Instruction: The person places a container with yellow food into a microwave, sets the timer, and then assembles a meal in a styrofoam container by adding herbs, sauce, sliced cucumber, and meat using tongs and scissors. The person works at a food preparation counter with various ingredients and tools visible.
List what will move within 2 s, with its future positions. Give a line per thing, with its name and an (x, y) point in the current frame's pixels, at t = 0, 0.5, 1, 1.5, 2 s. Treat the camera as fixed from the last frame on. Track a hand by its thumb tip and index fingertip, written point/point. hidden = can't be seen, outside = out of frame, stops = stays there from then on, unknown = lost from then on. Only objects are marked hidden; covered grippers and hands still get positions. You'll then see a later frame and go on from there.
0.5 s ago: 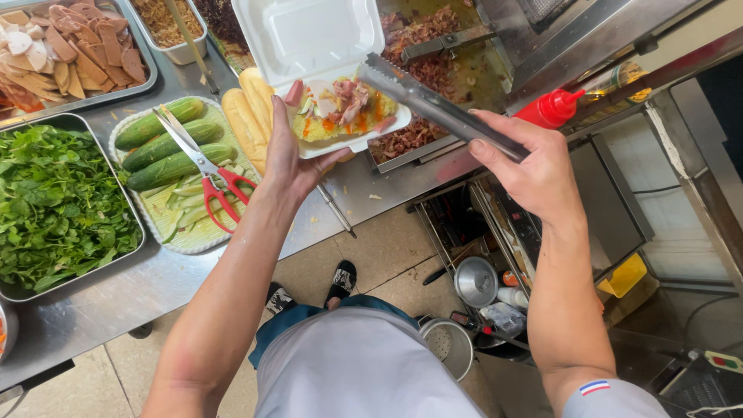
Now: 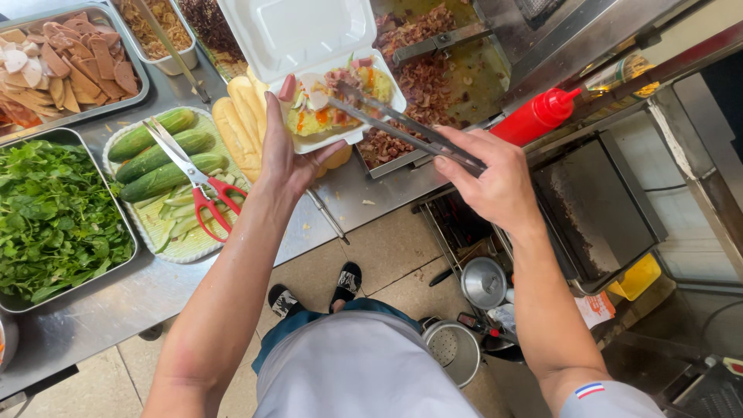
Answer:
white styrofoam food container: (322, 67) (302, 55) (292, 53) (250, 78) (82, 128)
metal tongs: (406, 129) (443, 110) (426, 97) (411, 93) (232, 131)
left hand: (267, 93)/(294, 76) (251, 84)/(285, 77) (244, 92)/(267, 70) (208, 124)/(230, 95) (22, 190)/(61, 145)
right hand: (437, 159)/(441, 124) (463, 129)/(466, 106) (454, 114)/(453, 94) (450, 114)/(438, 72) (280, 142)/(253, 102)

